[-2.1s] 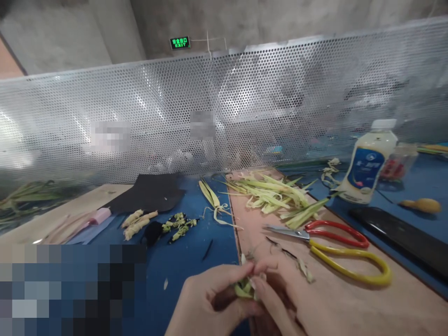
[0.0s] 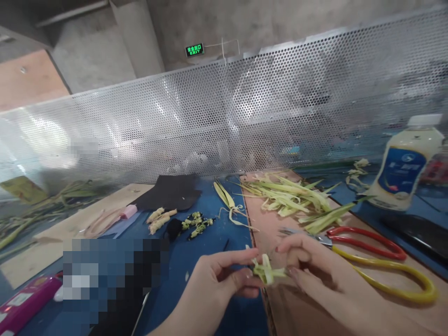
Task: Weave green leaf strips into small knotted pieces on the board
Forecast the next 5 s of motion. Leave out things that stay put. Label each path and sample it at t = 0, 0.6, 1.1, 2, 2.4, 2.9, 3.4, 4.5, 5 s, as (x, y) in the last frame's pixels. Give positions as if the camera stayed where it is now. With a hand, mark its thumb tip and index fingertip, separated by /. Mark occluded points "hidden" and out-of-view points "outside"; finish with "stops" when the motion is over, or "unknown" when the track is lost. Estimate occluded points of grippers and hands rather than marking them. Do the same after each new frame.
small knotted green leaf piece: (267, 273) (274, 293) (279, 302) (279, 301) (282, 296) (283, 296) (282, 290) (288, 310) (286, 314)
left hand: (258, 270)/(261, 253) (270, 291)/(272, 274) (278, 296)/(272, 290) (285, 318)/(280, 309) (294, 323)/(276, 301) (287, 319)/(273, 293) (282, 305)/(272, 273) (280, 301)/(273, 290) (279, 300)/(271, 302)
right hand: (288, 268)/(280, 257) (280, 274)/(285, 293) (280, 281)/(286, 303) (282, 272)/(288, 292) (279, 267)/(281, 287) (283, 278)/(281, 288) (282, 263)/(279, 274) (280, 272)/(279, 283) (283, 280)/(280, 293)

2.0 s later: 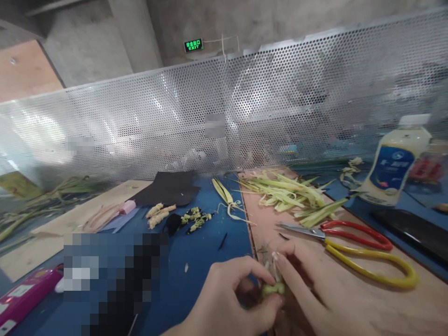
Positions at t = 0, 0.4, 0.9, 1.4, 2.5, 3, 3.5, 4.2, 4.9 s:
small knotted green leaf piece: (274, 287) (276, 283) (277, 283) (277, 277) (282, 294) (280, 298) (279, 307) (264, 295) (262, 290)
left hand: (278, 302)/(274, 295) (287, 306)/(271, 287) (280, 303)/(268, 280) (276, 289)/(268, 262) (275, 286)/(268, 278) (274, 286)/(266, 288) (274, 285)/(267, 296) (270, 271)/(261, 286) (257, 257)/(253, 279)
right hand: (277, 261)/(282, 278) (274, 256)/(275, 275) (277, 267)/(275, 275) (277, 253)/(274, 262) (275, 260)/(273, 271) (278, 268)/(274, 280) (275, 273)/(273, 286) (270, 283)/(271, 292) unknown

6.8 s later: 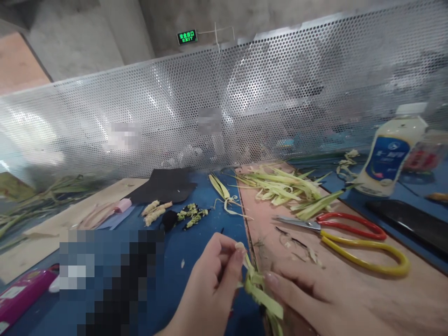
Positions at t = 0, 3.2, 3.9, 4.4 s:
small knotted green leaf piece: (254, 283) (247, 254) (264, 273) (258, 278)
left hand: (245, 250)/(241, 264) (260, 267)/(253, 235) (276, 295)/(281, 267) (254, 259)/(258, 283)

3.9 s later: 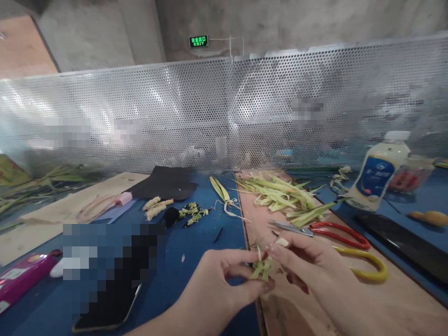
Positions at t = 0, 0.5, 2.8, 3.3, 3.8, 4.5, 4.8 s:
small knotted green leaf piece: (262, 268) (257, 272) (241, 260) (245, 260) (255, 261) (266, 263) (261, 266)
left hand: (273, 286)/(278, 263) (255, 254)/(257, 276) (235, 233)/(236, 248) (238, 236)/(238, 251) (249, 248)/(249, 250) (259, 261)/(255, 255) (252, 248)/(252, 262)
right hand: (267, 246)/(272, 262) (263, 259)/(274, 280) unknown

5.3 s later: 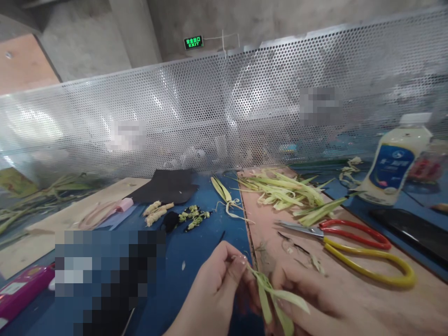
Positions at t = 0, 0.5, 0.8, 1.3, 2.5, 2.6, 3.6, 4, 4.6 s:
small knotted green leaf piece: (264, 284) (264, 286) (263, 286) (264, 276) (272, 278) (272, 278) (269, 301) (271, 305) (265, 302)
left hand: (247, 252)/(247, 276) (242, 251)/(243, 273) (240, 249)/(241, 269) (270, 285)/(256, 265) (272, 283)/(265, 271) (271, 278)/(264, 277) (276, 317)/(272, 304) (273, 317)/(269, 305) (281, 321)/(263, 303)
right hand: (268, 293)/(282, 312) (272, 308)/(280, 333) (271, 300)/(276, 326) (263, 292)/(276, 296) (286, 269)/(297, 300) (286, 270)/(301, 301) unknown

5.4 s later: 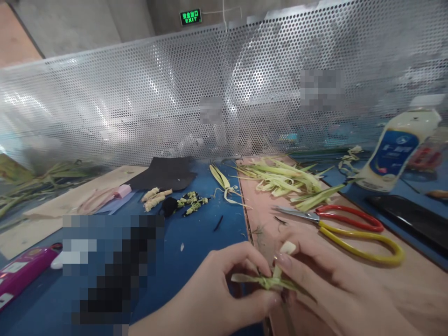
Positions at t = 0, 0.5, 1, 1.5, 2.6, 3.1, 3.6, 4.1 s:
small knotted green leaf piece: (271, 282) (268, 264) (267, 263) (261, 258) (264, 255) (268, 258) (264, 253) (262, 257)
left hand: (278, 299)/(266, 288) (256, 249)/(250, 260) (247, 242)/(245, 259) (246, 237)/(241, 243) (254, 247)/(248, 240) (251, 242)/(246, 239) (256, 245)/(254, 250) (260, 257)/(256, 256)
right hand: (279, 255)/(285, 274) (284, 250)/(295, 274) (289, 278)/(280, 265) unknown

